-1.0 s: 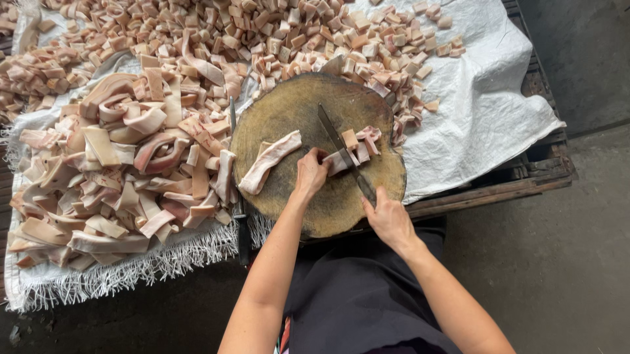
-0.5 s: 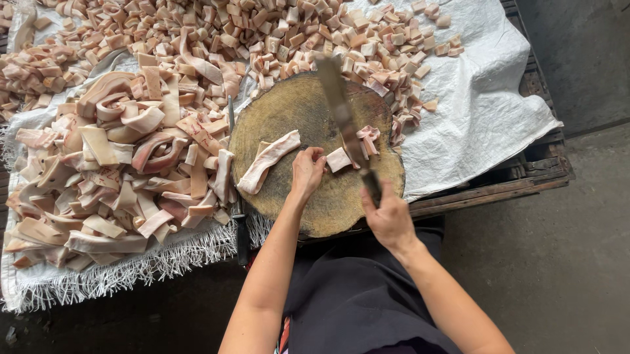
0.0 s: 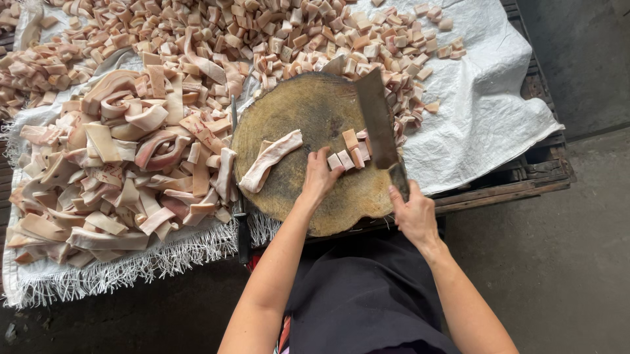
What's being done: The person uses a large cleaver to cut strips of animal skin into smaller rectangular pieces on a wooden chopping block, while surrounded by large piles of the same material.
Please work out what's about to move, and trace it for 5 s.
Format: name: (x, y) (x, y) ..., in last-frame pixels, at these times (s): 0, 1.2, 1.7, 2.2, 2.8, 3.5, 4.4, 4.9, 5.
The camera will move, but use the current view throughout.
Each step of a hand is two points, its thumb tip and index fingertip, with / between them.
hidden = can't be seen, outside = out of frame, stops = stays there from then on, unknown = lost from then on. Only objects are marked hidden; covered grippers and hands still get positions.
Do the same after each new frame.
large steel cleaver: (380, 128) (402, 108) (389, 141) (407, 138) (402, 131) (389, 106) (397, 90) (380, 123) (388, 101)
long pale skin strip: (270, 158) (271, 157) (260, 149) (359, 134) (340, 155) (339, 154) (339, 157) stops
left hand: (342, 168)/(327, 146) (291, 130)/(286, 111) (257, 161)/(247, 157) (351, 150)/(345, 131) (311, 169)/(302, 167) (316, 170)/(311, 166) (323, 168)/(318, 162) stops
right hand: (389, 188)/(394, 191) (404, 162)/(412, 163) (397, 192)/(407, 188) (409, 192)/(418, 187) (409, 183)/(419, 176) (400, 171)/(411, 163) (404, 172)/(414, 164) (395, 181)/(403, 174) (398, 175)/(406, 168)

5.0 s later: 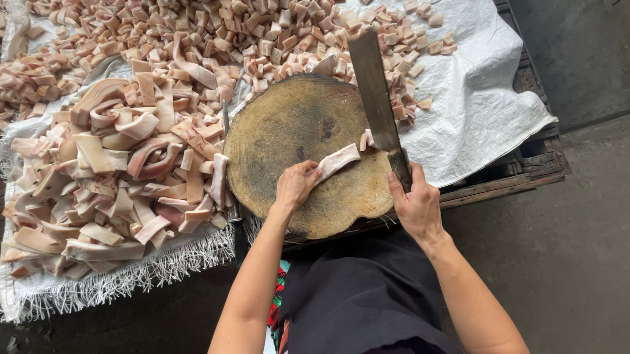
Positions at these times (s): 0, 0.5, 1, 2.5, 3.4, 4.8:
large steel cleaver: (378, 101) (365, 131) (349, 142) (348, 159) (348, 148) (403, 108)
long pale skin strip: (333, 162) (331, 166) (336, 161) (333, 172) (334, 168) (375, 101)
left hand: (320, 171)/(316, 165) (321, 171)/(317, 166) (326, 166)/(321, 163) (317, 174)/(311, 173) (322, 170)/(321, 165) (379, 117)/(361, 84)
right hand: (391, 176)/(399, 168) (383, 184)/(392, 180) (372, 191)/(380, 194) (367, 203)/(381, 197) (369, 197)/(379, 197) (399, 157)/(399, 169)

